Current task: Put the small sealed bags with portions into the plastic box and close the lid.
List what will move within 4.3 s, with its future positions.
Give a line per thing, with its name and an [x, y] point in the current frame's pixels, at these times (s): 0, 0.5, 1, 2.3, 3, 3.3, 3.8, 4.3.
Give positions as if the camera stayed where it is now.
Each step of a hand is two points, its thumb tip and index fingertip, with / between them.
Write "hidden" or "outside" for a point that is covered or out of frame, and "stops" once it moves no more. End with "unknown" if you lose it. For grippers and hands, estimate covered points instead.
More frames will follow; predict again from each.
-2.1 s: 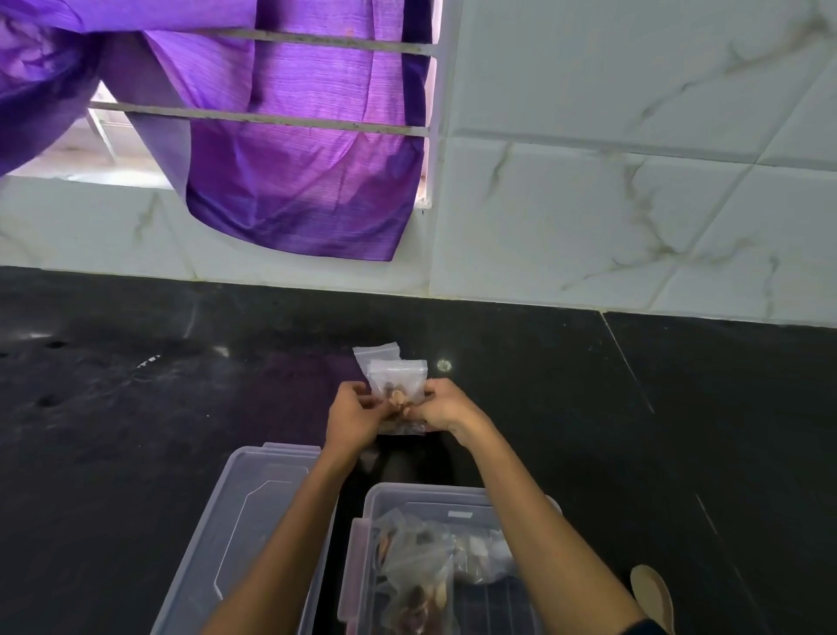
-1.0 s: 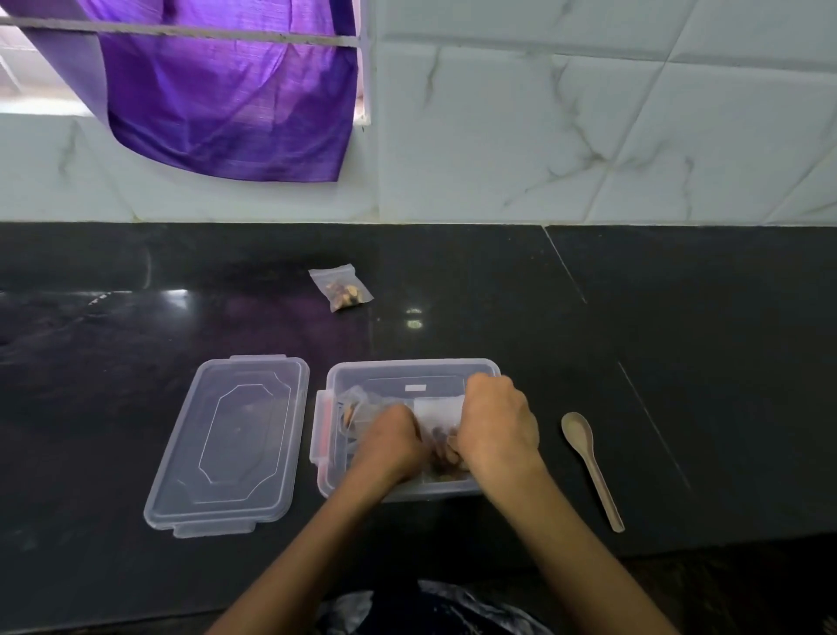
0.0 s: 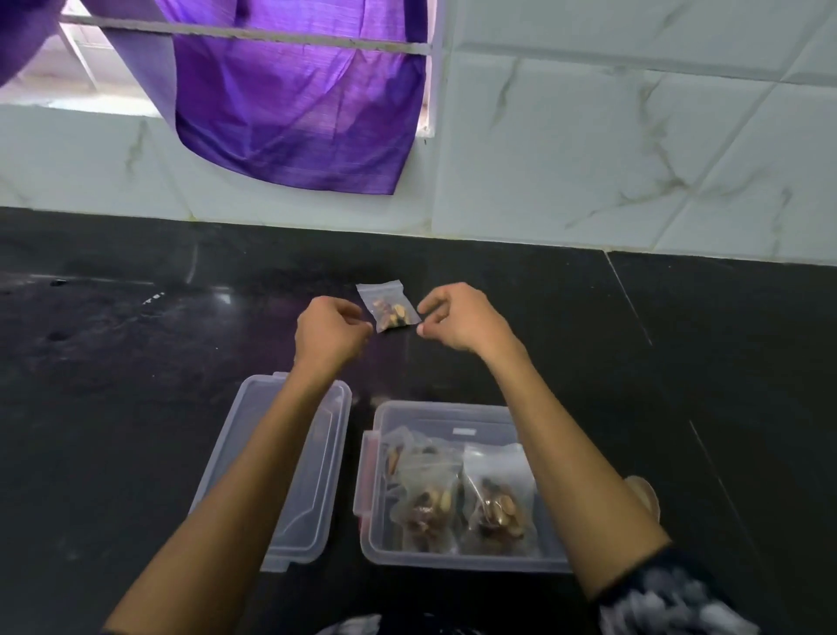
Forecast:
small zip bag of nuts: [388, 306] [384, 306] [399, 277] [472, 491] hidden hidden hidden hidden
clear plastic lid: [277, 469] [277, 469] [277, 469] [277, 469] [278, 465] [281, 459] [248, 393] [442, 412]
left hand: [368, 326]/[359, 313] [388, 318]/[371, 306] [407, 298]/[392, 276] [434, 494]/[444, 440] [229, 522]/[178, 494] [251, 557]/[207, 562] [166, 482]/[105, 463] [354, 447]/[327, 405]
right hand: [418, 330]/[415, 315] [390, 306]/[404, 299] [420, 284]/[414, 256] [486, 484]/[466, 460] [295, 407]/[276, 383] [283, 408]/[295, 375] [285, 342]/[303, 309] [524, 424]/[535, 383]

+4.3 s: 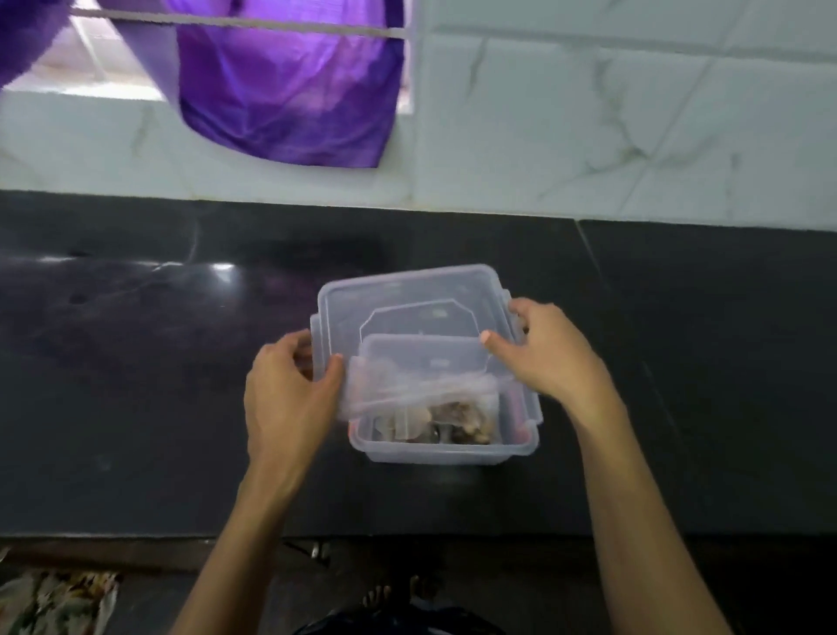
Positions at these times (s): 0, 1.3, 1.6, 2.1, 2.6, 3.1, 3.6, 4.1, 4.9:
clear plastic lid: [416, 338] [439, 392] [438, 391] [440, 387] [443, 388] [443, 388] [442, 388] [434, 332] [401, 257]
clear plastic box with red latches: [442, 401] [442, 401] [442, 401] [442, 401] [442, 401] [442, 401] [442, 401] [434, 338] [401, 263]
left hand: [339, 353]/[317, 324] [365, 389]/[359, 367] [368, 391]/[368, 405] [367, 388]/[325, 374] [364, 383]/[334, 368] [366, 386]/[337, 370] [324, 368]/[335, 373] [360, 364]/[368, 360] [413, 301]/[408, 303]
right hand: [478, 332]/[490, 306] [515, 402]/[525, 373] [519, 396]/[524, 371] [521, 392]/[526, 367] [510, 407]/[512, 410] [519, 395]/[537, 376] [547, 382]/[548, 369] [511, 305]/[493, 287] [423, 213]/[403, 204]

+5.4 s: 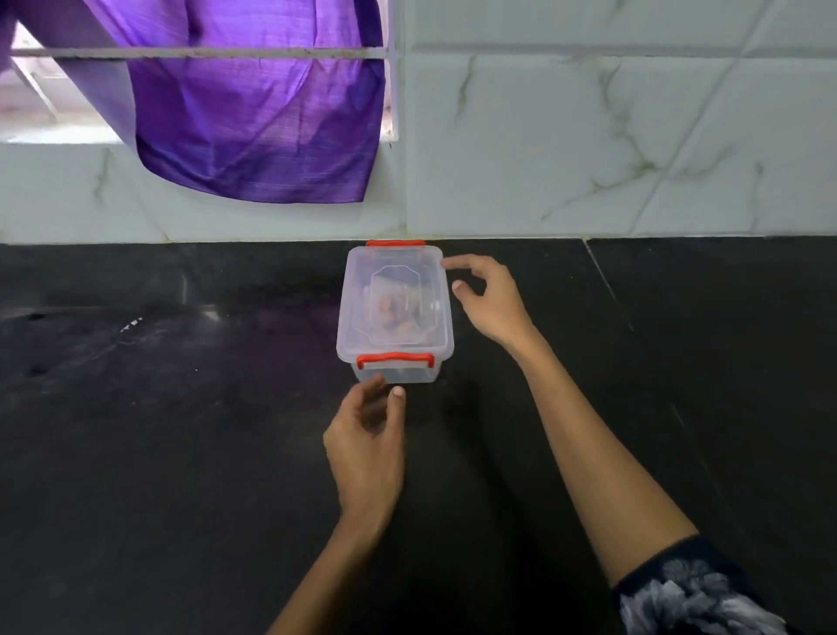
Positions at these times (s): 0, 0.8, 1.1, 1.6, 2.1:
beige spoon: hidden [695, 590] [679, 557] [503, 335] [461, 297]
left hand: [400, 387]/[386, 369] [464, 468]/[438, 404] [446, 448]/[416, 385] [415, 359]/[380, 307] [399, 329]/[364, 281]
right hand: [453, 282]/[440, 265] [637, 535]/[645, 521] [609, 483]/[612, 473] [479, 340]/[486, 339] [452, 332]/[461, 334]

